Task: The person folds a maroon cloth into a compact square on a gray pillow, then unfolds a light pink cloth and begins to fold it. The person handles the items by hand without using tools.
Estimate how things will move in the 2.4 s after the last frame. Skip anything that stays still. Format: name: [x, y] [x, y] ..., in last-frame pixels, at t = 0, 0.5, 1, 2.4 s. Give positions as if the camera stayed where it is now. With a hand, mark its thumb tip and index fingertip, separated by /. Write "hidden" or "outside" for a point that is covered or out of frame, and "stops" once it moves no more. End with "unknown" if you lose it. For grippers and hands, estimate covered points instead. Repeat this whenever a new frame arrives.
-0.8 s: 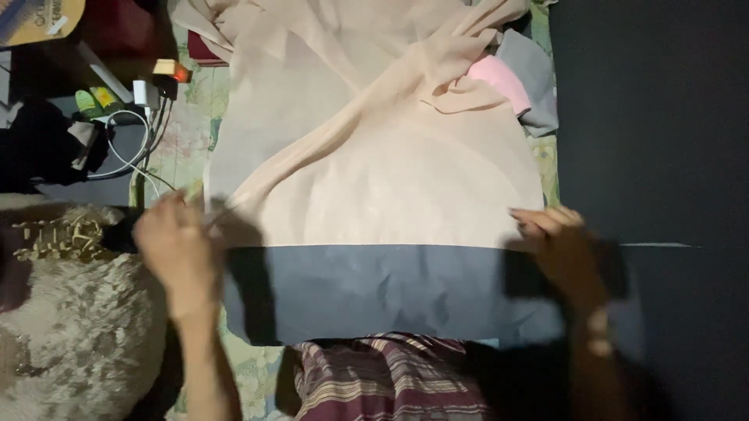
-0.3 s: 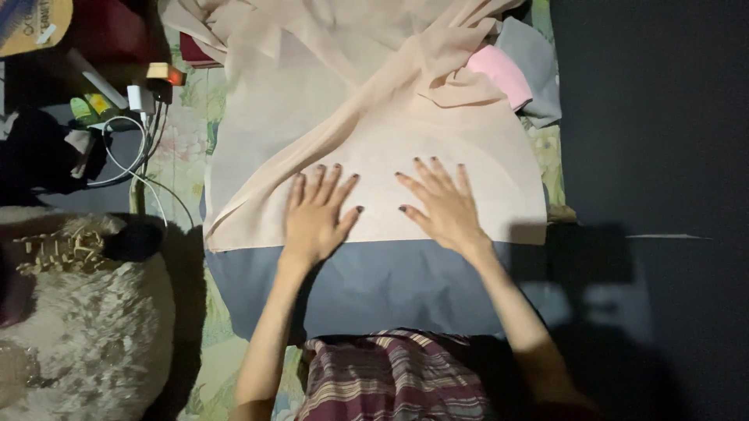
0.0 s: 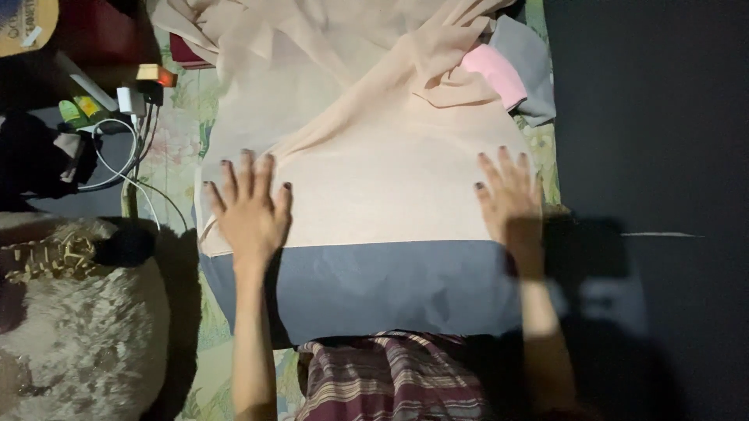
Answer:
light pink sheer cloth: [367, 126] [371, 128] [366, 134] [372, 154]
left hand: [286, 184]/[272, 157] [206, 187]/[186, 204] [219, 208]/[219, 222] [336, 159]/[317, 148]
right hand: [478, 187]/[480, 158] [531, 173]/[537, 189] [525, 181]/[537, 184] [362, 223]/[358, 188]

